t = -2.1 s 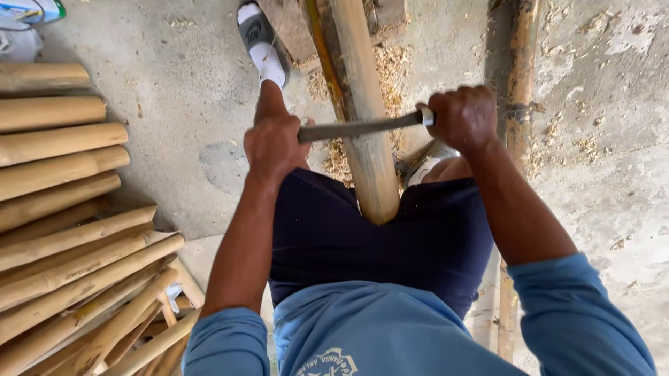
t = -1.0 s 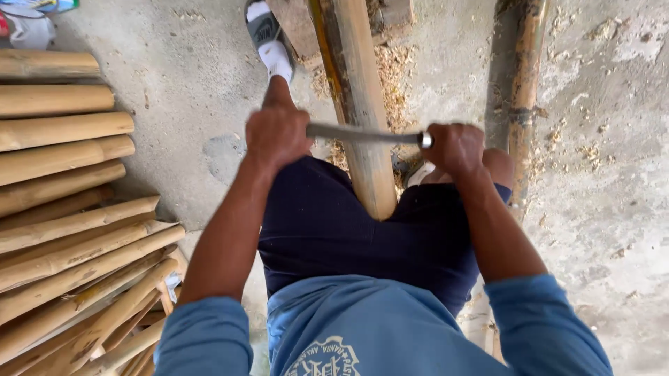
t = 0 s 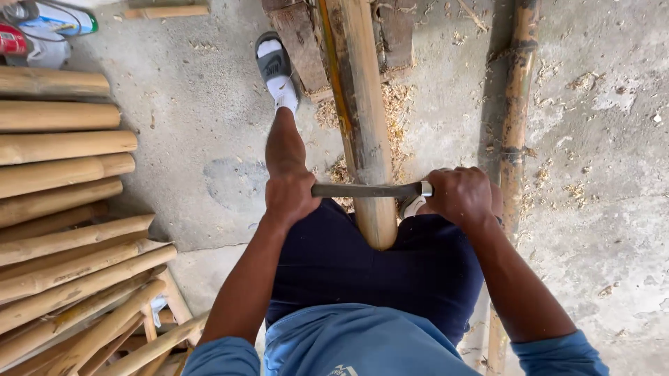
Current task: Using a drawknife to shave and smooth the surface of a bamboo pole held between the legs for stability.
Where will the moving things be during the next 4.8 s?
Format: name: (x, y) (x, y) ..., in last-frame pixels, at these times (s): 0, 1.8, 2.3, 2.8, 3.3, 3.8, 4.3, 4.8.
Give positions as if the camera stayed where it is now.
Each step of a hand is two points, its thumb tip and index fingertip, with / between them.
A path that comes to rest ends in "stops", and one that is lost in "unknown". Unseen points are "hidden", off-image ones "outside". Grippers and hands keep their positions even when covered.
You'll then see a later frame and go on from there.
two-handled metal drawknife: (368, 190) (380, 147) (369, 50) (392, 116) (381, 121) (383, 41) (395, 182) (394, 162)
left hand: (315, 184)/(308, 181) (321, 145)/(311, 145) (308, 82)/(296, 81) (329, 131)/(316, 128) (323, 132)/(311, 124) (319, 64)/(309, 64) (345, 194)/(336, 190) (349, 183)/(340, 180)
right hand: (427, 187)/(436, 185) (449, 142)/(461, 145) (440, 39)/(455, 57) (459, 72)/(481, 96) (450, 87)/(467, 109) (472, 66)/(475, 89) (457, 146)/(469, 163) (461, 120)/(464, 141)

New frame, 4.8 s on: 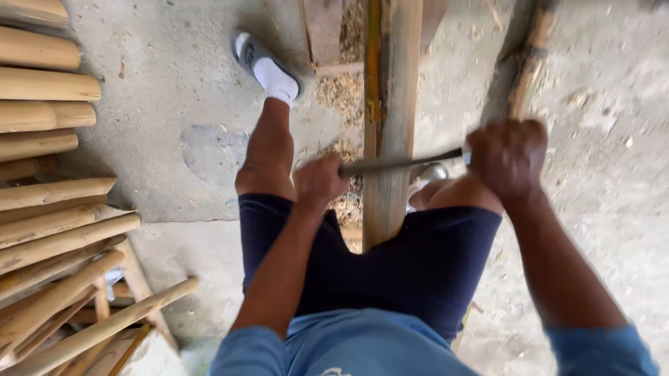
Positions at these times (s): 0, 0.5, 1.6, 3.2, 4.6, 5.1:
two-handled metal drawknife: (402, 163) (404, 190) (408, 176) outside hidden (401, 102)
left hand: (347, 178)/(338, 174) (353, 186)/(347, 183) (354, 172)/(343, 172) (331, 16)/(321, 11) unknown
right hand: (483, 131)/(482, 151) (480, 124)/(486, 154) (490, 145)/(496, 180) unknown

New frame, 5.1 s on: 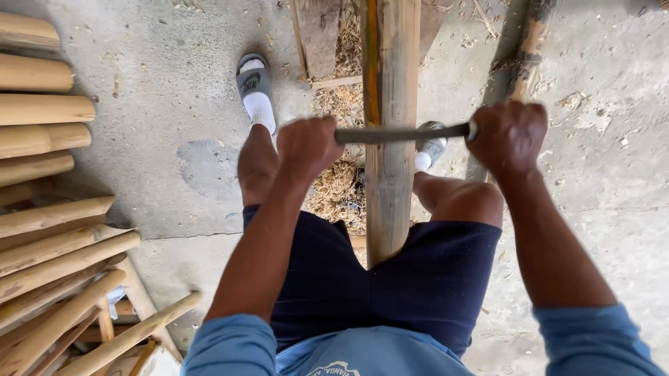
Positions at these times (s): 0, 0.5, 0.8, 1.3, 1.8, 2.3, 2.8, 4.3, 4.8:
two-handled metal drawknife: (403, 134) (400, 169) (402, 168) (398, 140) (403, 152) (413, 66) hidden outside (397, 183)
left hand: (340, 137)/(329, 139) (340, 169)/(333, 167) (343, 174)/(337, 170) (337, 150)/(327, 149) (340, 156)/(327, 155) (338, 63)/(319, 69) outside outside (336, 179)/(326, 175)
right hand: (477, 106)/(488, 137) (477, 144)/(484, 161) (476, 141)/(485, 152) (476, 117)/(483, 141) (479, 123)/(489, 149) (491, 88)/(498, 120) (479, 20)/(493, 45) outside (453, 174)/(471, 179)

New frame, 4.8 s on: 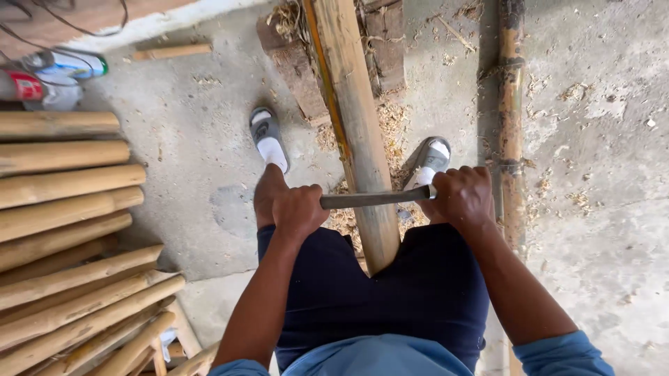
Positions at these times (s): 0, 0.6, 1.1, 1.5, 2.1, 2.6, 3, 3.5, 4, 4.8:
two-handled metal drawknife: (376, 198) (365, 53) (369, 54) (371, 152) (380, 185) (361, 139) (341, 115) (369, 187) (355, 107) (372, 205)
left hand: (323, 200)/(314, 198) (296, 60)/(289, 61) (297, 64)/(292, 65) (318, 172)/(311, 176) (345, 203)/(342, 203) (326, 171)/(328, 172) (306, 154)/(305, 157) (337, 197)/(336, 197) (316, 140)/(318, 143) (332, 205)/(326, 204)
right hand: (426, 186)/(442, 189) (429, 64)/(438, 68) (430, 40)/(442, 47) (430, 120)/(436, 128) (425, 163)/(428, 160) (409, 93)/(417, 94) (386, 52)/(401, 57) (400, 146)/(420, 165) (393, 50)/(422, 60) (408, 188)/(429, 203)

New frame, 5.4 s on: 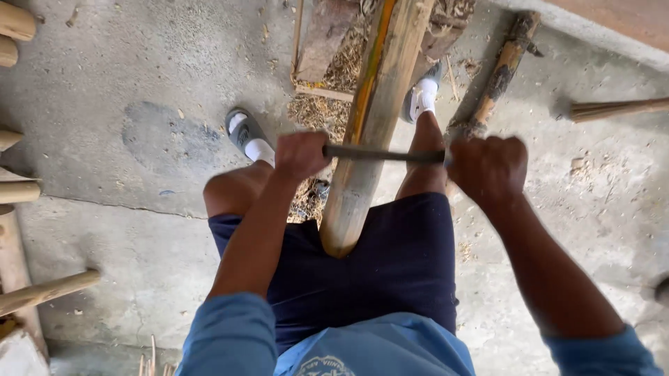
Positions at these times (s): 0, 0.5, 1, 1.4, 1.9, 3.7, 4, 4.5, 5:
two-handled metal drawknife: (385, 156) (381, 160) (379, 171) (382, 179) (389, 114) hidden (389, 68) (375, 170) (374, 177)
left hand: (330, 155)/(324, 153) (328, 160)/(319, 161) (326, 159)/(320, 157) (330, 173)/(323, 171) (332, 112)/(320, 117) outside (328, 55)/(312, 55) (318, 164)/(309, 162) (318, 169)/(310, 167)
right hand: (452, 153)/(465, 171) (444, 163)/(459, 173) (430, 170)/(457, 178) (439, 179)/(462, 190) (460, 111)/(473, 128) unknown

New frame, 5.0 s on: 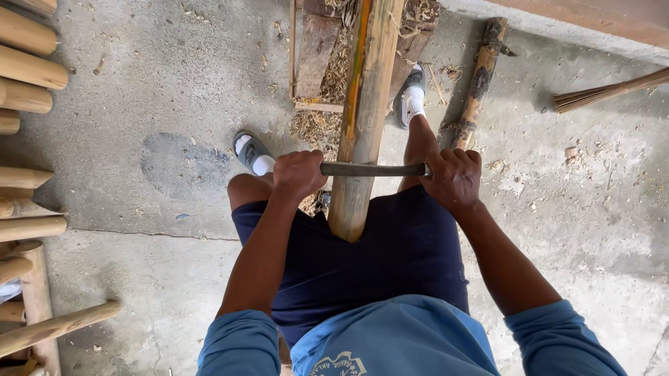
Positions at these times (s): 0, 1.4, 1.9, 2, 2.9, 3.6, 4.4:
two-handled metal drawknife: (374, 170) (358, 129) (368, 124) (372, 107) (363, 158) (370, 98) (373, 170)
left hand: (322, 168)/(315, 168) (305, 134)/(294, 136) (313, 112)/(301, 115) (316, 93)/(304, 94) (314, 164)/(305, 170) (318, 110)/(308, 114) (316, 148)/(311, 147)
right hand: (423, 164)/(437, 171) (416, 130)/(420, 130) (418, 132)/(425, 137) (420, 118)/(429, 123) (421, 153)/(440, 159) (444, 90)/(454, 96) (419, 169)/(427, 173)

